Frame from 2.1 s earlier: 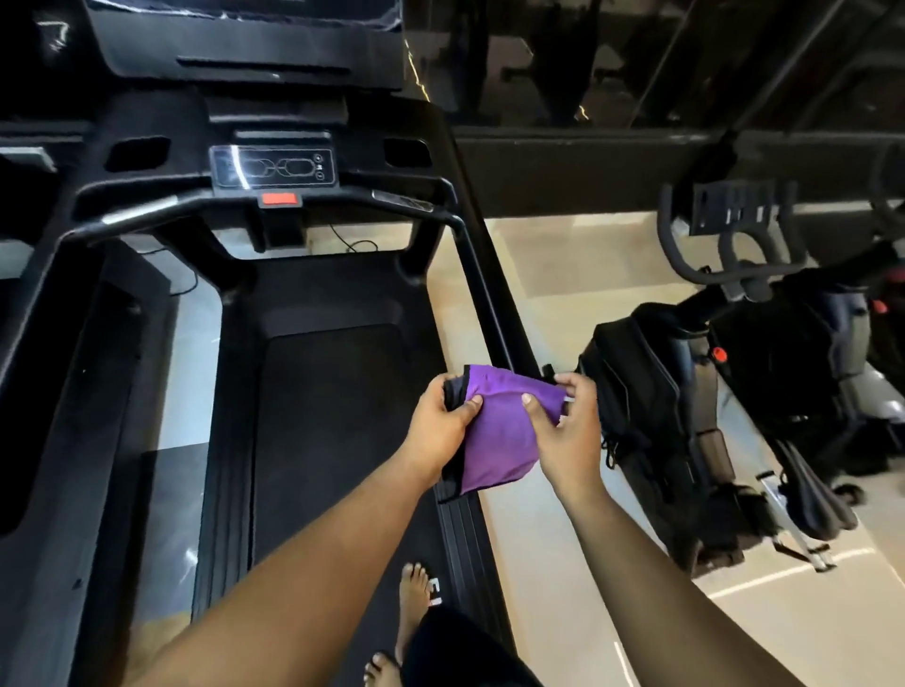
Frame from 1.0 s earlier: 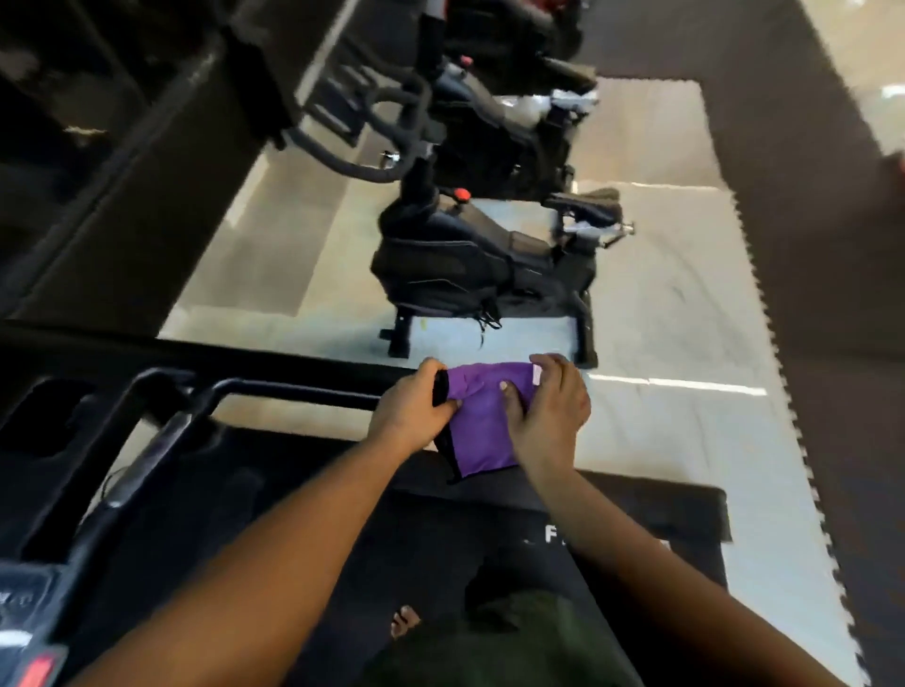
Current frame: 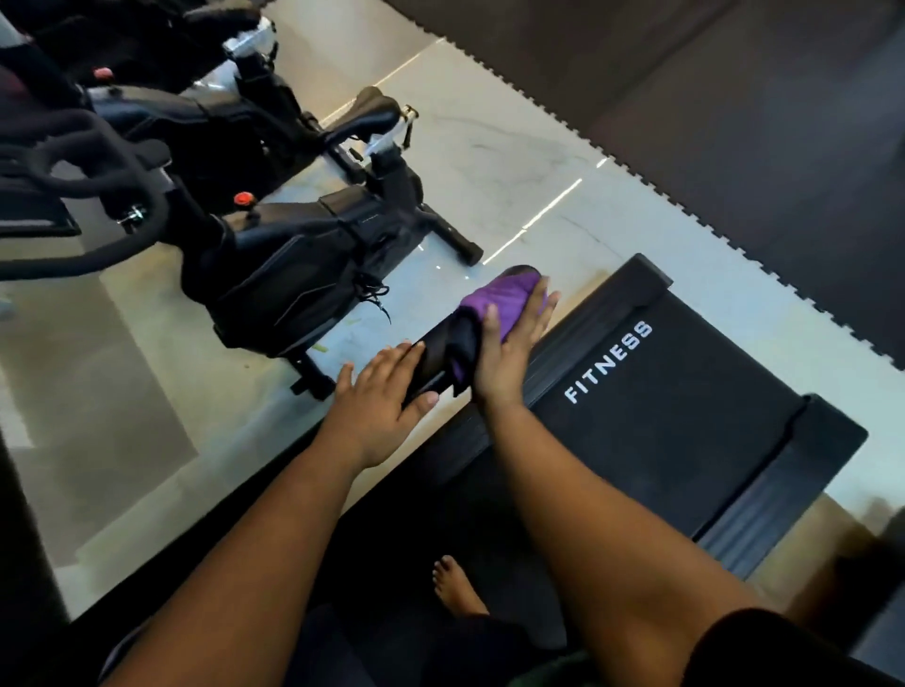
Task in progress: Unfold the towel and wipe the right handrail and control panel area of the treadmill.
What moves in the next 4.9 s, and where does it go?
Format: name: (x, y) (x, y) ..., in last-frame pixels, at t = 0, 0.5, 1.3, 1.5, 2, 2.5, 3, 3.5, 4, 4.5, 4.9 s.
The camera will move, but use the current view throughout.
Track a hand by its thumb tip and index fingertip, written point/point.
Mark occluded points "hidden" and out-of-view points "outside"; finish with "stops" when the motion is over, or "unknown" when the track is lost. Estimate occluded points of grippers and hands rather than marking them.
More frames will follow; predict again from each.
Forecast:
purple and dark gray towel: (489, 312) (497, 326) (471, 347) (452, 361) (431, 378) (462, 349) (495, 322) (495, 335) (475, 362) (424, 383) (426, 382)
left hand: (431, 390)/(417, 344) (425, 390)/(413, 340) (407, 440)/(339, 400) (403, 465)/(319, 439) (420, 466)/(329, 460) (400, 444)/(337, 455) (385, 490)/(322, 484) (365, 506)/(297, 499) (360, 502)/(289, 497) (368, 507)/(290, 492) (366, 508)/(290, 497)
right hand: (488, 304)/(543, 278) (499, 310)/(541, 298) (447, 384)/(396, 353) (441, 399)/(377, 372) (450, 385)/(381, 410) (498, 356)/(460, 386) (540, 320)/(481, 355) (525, 344)/(461, 364) (474, 354)/(415, 347) (471, 391)/(411, 425) (471, 384)/(428, 416)

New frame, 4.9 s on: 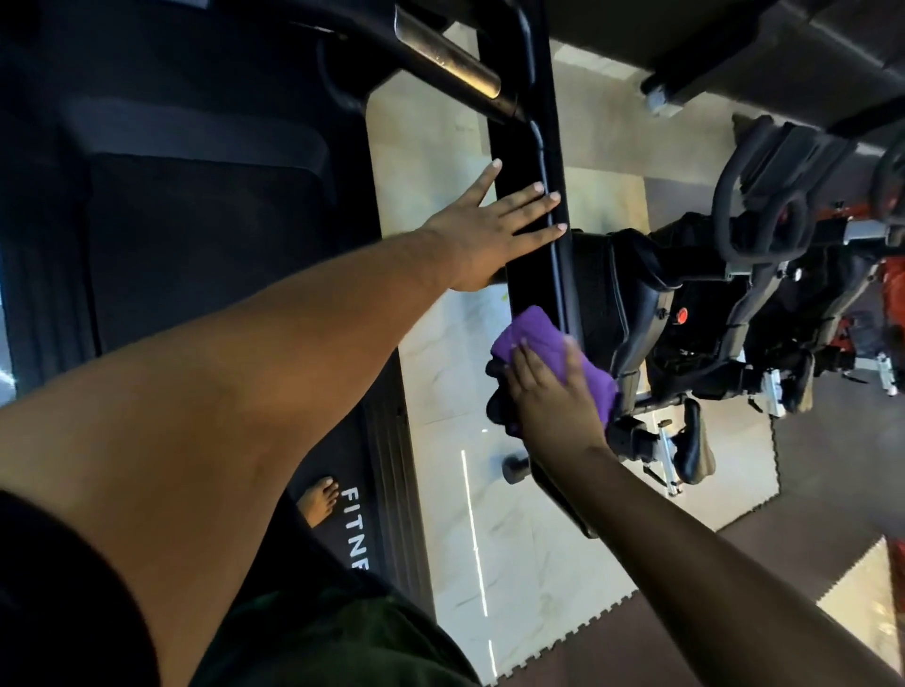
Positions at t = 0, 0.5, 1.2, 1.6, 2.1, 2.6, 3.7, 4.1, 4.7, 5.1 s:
purple and dark gray towel: (549, 377) (550, 342) (530, 210) (535, 205) (538, 208) (524, 144) (499, 122) (483, 110) (447, 87) (429, 72)
left hand: (491, 264)/(561, 218) (478, 175)/(553, 152) (458, 129)/(536, 97) (455, 121)/(534, 91) (453, 106)/(532, 74) (465, 102)/(524, 50) (415, 94)/outside (412, 102)/outside (374, 104)/outside (384, 102)/outside
right hand: (521, 414)/(514, 360) (525, 382)/(532, 316) (509, 242)/(523, 164) (516, 227)/(571, 153) (500, 226)/(499, 176) (521, 148)/(553, 93) (425, 128)/(470, 72) (404, 106)/(449, 61) (382, 70)/(406, 44) (359, 62)/(362, 14)

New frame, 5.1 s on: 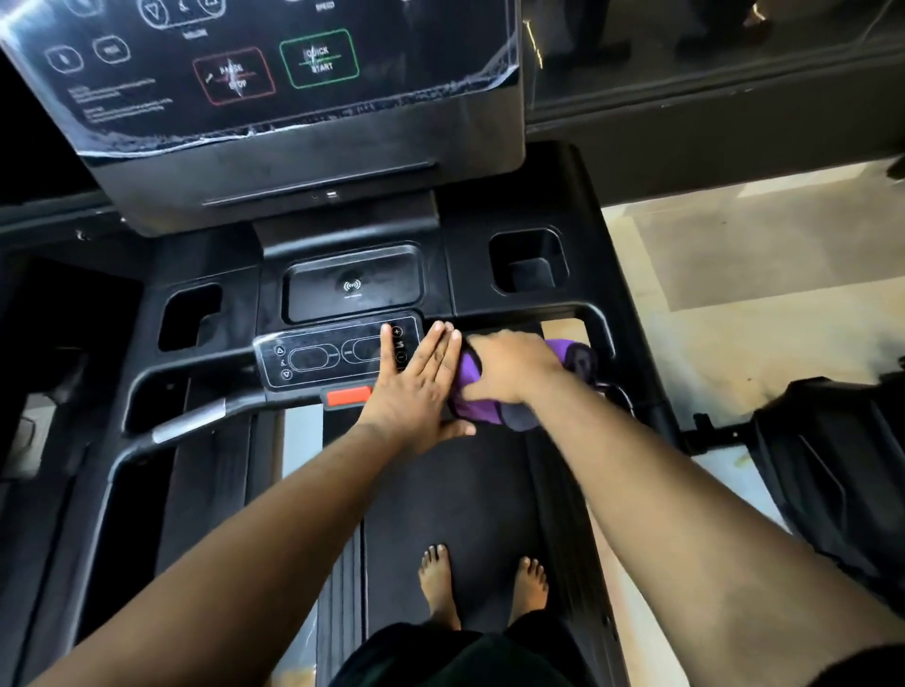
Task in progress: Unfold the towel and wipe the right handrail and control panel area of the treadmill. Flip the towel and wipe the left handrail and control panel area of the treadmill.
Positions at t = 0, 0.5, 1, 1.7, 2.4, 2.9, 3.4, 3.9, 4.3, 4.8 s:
purple and dark gray towel: (515, 380) (524, 387) (558, 383) (527, 375) (395, 557) outside outside outside outside outside
left hand: (476, 420)/(449, 331) (479, 419)/(453, 331) (477, 422)/(454, 335) (495, 409)/(453, 332) (347, 521)/(359, 490) outside outside outside outside outside
right hand: (461, 396)/(469, 357) (475, 395)/(499, 366) (508, 402)/(532, 361) (491, 409)/(483, 342) (452, 520)/(434, 496) (345, 645)/(387, 643) outside outside outside outside

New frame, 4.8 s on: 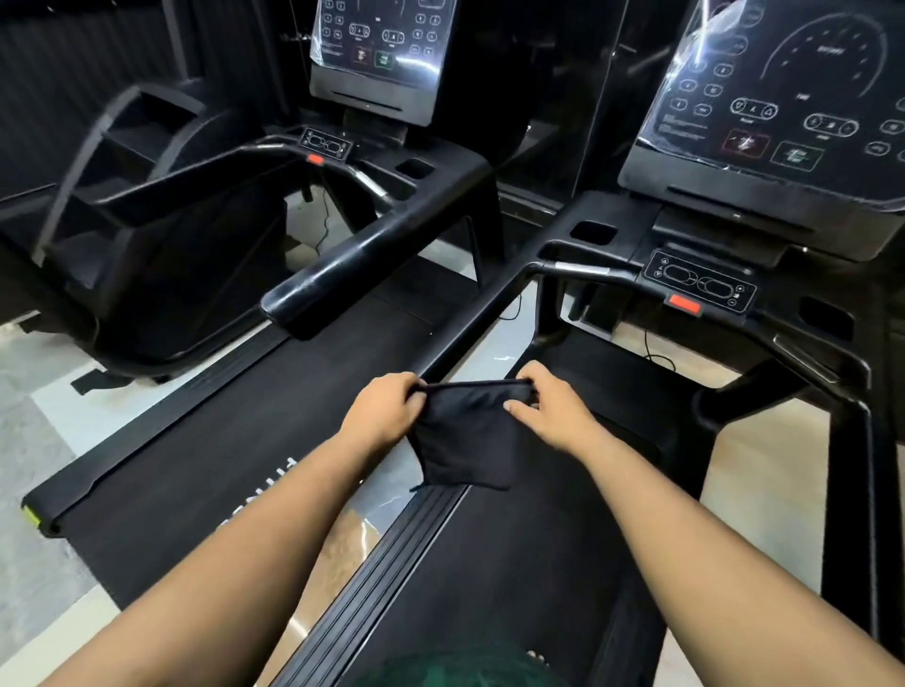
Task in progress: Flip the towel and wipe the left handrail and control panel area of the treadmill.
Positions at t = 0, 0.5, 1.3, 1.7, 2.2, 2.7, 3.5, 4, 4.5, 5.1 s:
purple and dark gray towel: (468, 433) (483, 381) (477, 413) (450, 382) (439, 370) (442, 369) (447, 359) (466, 334) (472, 336) (472, 338)
left hand: (417, 393)/(425, 394) (446, 372)/(453, 365) (440, 397)/(421, 406) (434, 375)/(430, 379) (435, 346)/(436, 341) (438, 353)/(440, 338) (440, 347)/(443, 334) (448, 347)/(448, 333) (475, 346)/(466, 321) (489, 344)/(476, 314)
right hand: (506, 404)/(518, 391) (517, 307)/(485, 331) (504, 385)/(521, 389) (471, 358)/(504, 356) (441, 357)/(464, 349) (447, 357)/(467, 349) (451, 343)/(471, 336) (473, 319)/(492, 311) (470, 329)/(491, 322) (464, 334)/(484, 330)

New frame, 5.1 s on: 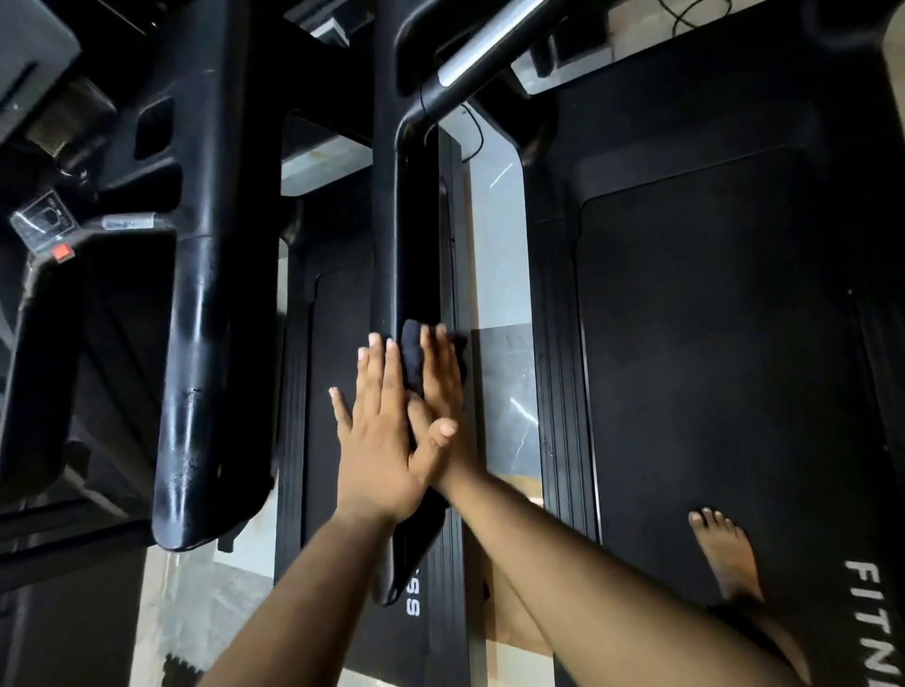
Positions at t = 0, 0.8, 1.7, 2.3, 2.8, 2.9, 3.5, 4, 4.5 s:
purple and dark gray towel: (424, 371) (426, 308) (395, 238) (400, 215) (412, 230) (406, 252) (401, 412) (389, 534) (446, 353)
left hand: (448, 410)/(390, 341) (445, 347)/(390, 299) (446, 347)/(375, 296) (440, 345)/(353, 307) (431, 407)/(345, 377) (433, 406)/(342, 376) (394, 513)/(350, 454) (342, 514)/(363, 496) (382, 334)/(384, 305)
right hand: (405, 384)/(430, 334) (404, 318)/(422, 275) (363, 254)/(351, 217) (364, 235)/(349, 210) (348, 256)/(352, 228) (354, 286)/(354, 253) (370, 447)/(350, 404) (374, 502)/(319, 475) (430, 269)/(480, 223)

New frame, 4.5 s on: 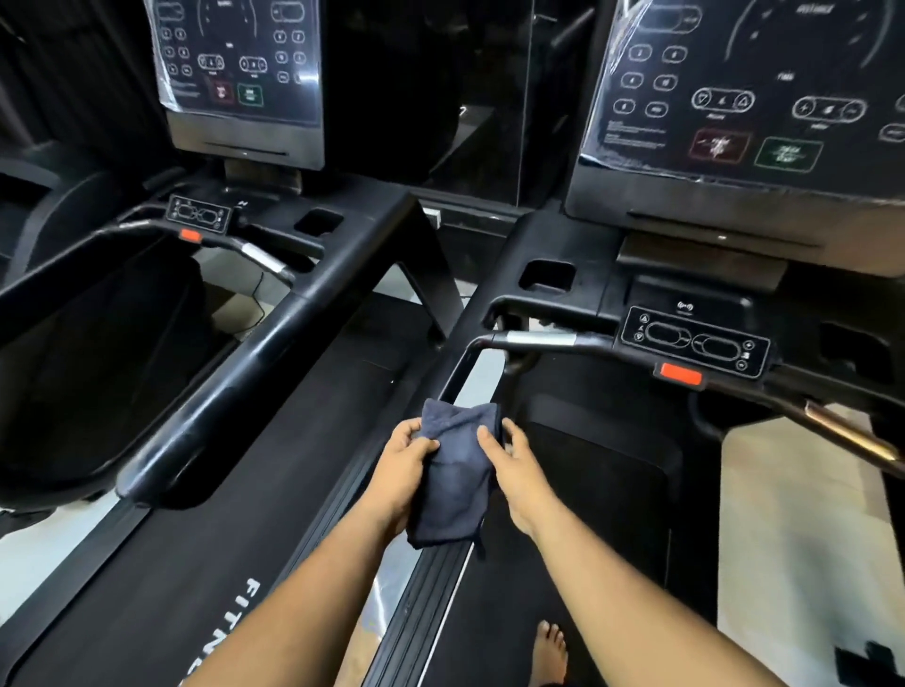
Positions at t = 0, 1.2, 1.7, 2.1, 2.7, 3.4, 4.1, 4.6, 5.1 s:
purple and dark gray towel: (454, 472) (499, 339) (507, 342) (506, 346) (526, 343) (532, 343) (549, 346) (568, 341) (548, 308)
left hand: (435, 444)/(441, 430) (473, 342)/(463, 326) (482, 352)/(471, 323) (482, 352)/(474, 325) (485, 357)/(478, 326) (488, 359)/(481, 327) (489, 360)/(480, 327) (499, 348)/(485, 322) (546, 292)/(556, 283)
right hand: (474, 429)/(498, 419) (485, 356)/(488, 312) (487, 357)/(502, 332) (483, 351)/(502, 337) (504, 375)/(514, 340) (511, 377)/(519, 339) (522, 369)/(537, 337) (551, 369)/(555, 331) (535, 308)/(559, 276)

